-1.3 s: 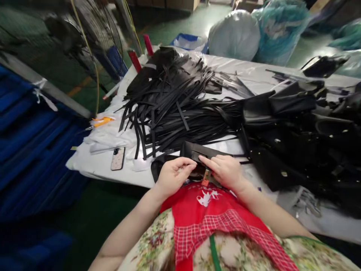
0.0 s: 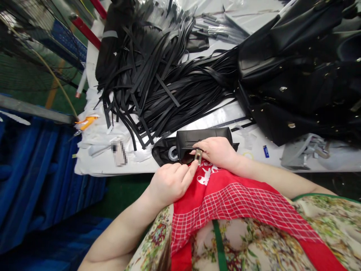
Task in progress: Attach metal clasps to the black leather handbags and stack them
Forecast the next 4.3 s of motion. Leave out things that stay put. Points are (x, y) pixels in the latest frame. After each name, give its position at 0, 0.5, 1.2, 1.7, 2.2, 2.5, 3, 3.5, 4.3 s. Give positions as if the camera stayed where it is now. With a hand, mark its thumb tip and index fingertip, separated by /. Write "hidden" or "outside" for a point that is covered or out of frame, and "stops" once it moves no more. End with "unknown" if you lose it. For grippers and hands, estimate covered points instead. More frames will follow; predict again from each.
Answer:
black leather handbag with metal clasp: (202, 142) (202, 142) (203, 142) (199, 140) (205, 130) (208, 99) (201, 127) (198, 128) (187, 132)
left hand: (189, 172)/(197, 162) (191, 157)/(190, 160) (193, 148)/(192, 150) (163, 142)/(167, 145) (198, 144)/(189, 153) (194, 130)/(190, 144) (193, 132)/(186, 137) (180, 139)/(179, 138) (171, 131)/(169, 132)
right hand: (193, 152)/(196, 149) (196, 157)/(196, 154) (198, 160)/(196, 152) (202, 127)/(204, 129) (215, 102)/(218, 107) (250, 73)/(243, 82) (214, 149)/(216, 148) (188, 131)/(184, 131) (179, 128)/(183, 132)

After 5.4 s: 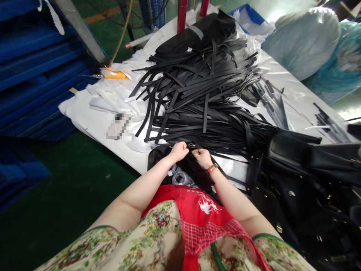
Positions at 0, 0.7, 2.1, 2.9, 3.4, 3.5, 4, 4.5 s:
black leather handbag with metal clasp: (197, 166) (198, 166) (204, 172) (208, 170) (208, 170) (208, 170) hidden hidden
black leather handbag with metal clasp: (349, 169) (349, 169) (349, 169) (351, 163) (351, 186) (288, 185) (226, 196) (226, 195)
left hand: (186, 151)/(184, 151) (186, 151)/(184, 151) (197, 172)/(194, 171) (204, 151)/(191, 158) (211, 161)/(207, 160) (223, 173)/(220, 169) (226, 213)/(228, 205) (230, 218)/(224, 217)
right hand: (194, 153)/(192, 154) (190, 154)/(190, 154) (219, 165)/(213, 166) (305, 161)/(314, 160) outside (317, 208)/(306, 200) (236, 214)/(228, 214) (233, 216)/(226, 219)

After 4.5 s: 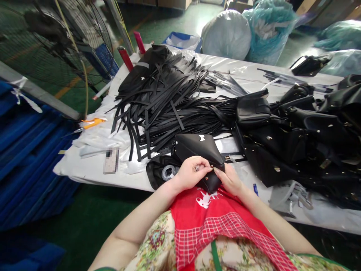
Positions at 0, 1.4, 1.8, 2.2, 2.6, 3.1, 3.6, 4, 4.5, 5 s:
black leather handbag with metal clasp: (200, 154) (200, 156) (199, 155) (199, 156) (200, 155) (190, 150) (188, 155) (183, 161) (186, 159) (180, 149)
left hand: (209, 168)/(207, 171) (169, 146)/(166, 146) (174, 140)/(176, 141) (176, 139)/(174, 140) (181, 142)/(180, 142) (159, 129)/(157, 135) (181, 153)/(170, 157) (167, 150)/(156, 157) (166, 150)/(157, 156) (193, 160)/(194, 161)
right hand: (216, 168)/(215, 175) (224, 167)/(224, 171) (224, 167)/(224, 173) (224, 167)/(225, 175) (222, 168)/(221, 173) (198, 173)/(200, 167) (200, 172)/(199, 176) (219, 170)/(218, 168) (219, 168)/(216, 169) (206, 174)/(202, 172)

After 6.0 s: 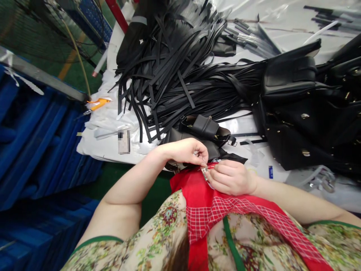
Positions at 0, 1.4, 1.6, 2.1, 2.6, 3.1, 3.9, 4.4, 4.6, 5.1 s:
black leather handbag with metal clasp: (189, 143) (183, 143) (178, 141) (179, 145) (172, 146) stops
left hand: (207, 167)/(204, 166) (204, 154)/(202, 160) (201, 152)/(199, 159) (186, 151)/(187, 157) (186, 161)/(189, 157) (187, 157)/(188, 160) (183, 154)/(183, 158) (180, 158)/(180, 163) (179, 163)/(180, 168) (176, 161)/(175, 167)
right hand: (209, 178)/(210, 179) (213, 166)/(210, 164) (208, 161)/(207, 156) (197, 151)/(189, 140) (190, 150)/(183, 145) (191, 151)/(185, 146) (192, 150)/(186, 145) (196, 149)/(188, 145) stops

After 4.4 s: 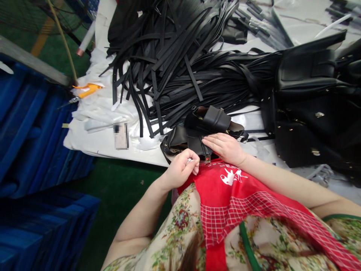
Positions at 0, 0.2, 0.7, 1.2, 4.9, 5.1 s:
black leather handbag with metal clasp: (187, 143) (187, 144) (188, 143) (192, 146) (193, 141) (199, 140)
left hand: (199, 159)/(197, 164) (201, 165)/(200, 171) (198, 163)/(194, 169) (208, 165)/(205, 169) (188, 154)/(188, 165) (188, 150)/(188, 161)
right hand: (211, 147)/(201, 142) (213, 148)/(202, 143) (212, 148)/(201, 144) (201, 156)/(211, 167) (214, 155)/(212, 152) (216, 162)/(219, 159)

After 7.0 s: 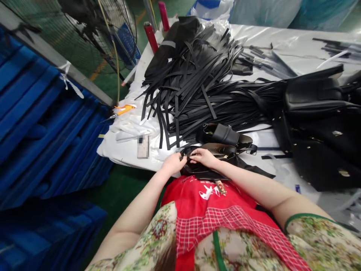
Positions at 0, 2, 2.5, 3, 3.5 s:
black leather handbag with metal clasp: (208, 162) (201, 158) (203, 158) (204, 157) (194, 161)
right hand: (189, 158)/(191, 157) (181, 162)/(183, 162) (183, 162)/(182, 161) (185, 168)/(186, 168) (193, 144)/(192, 145)

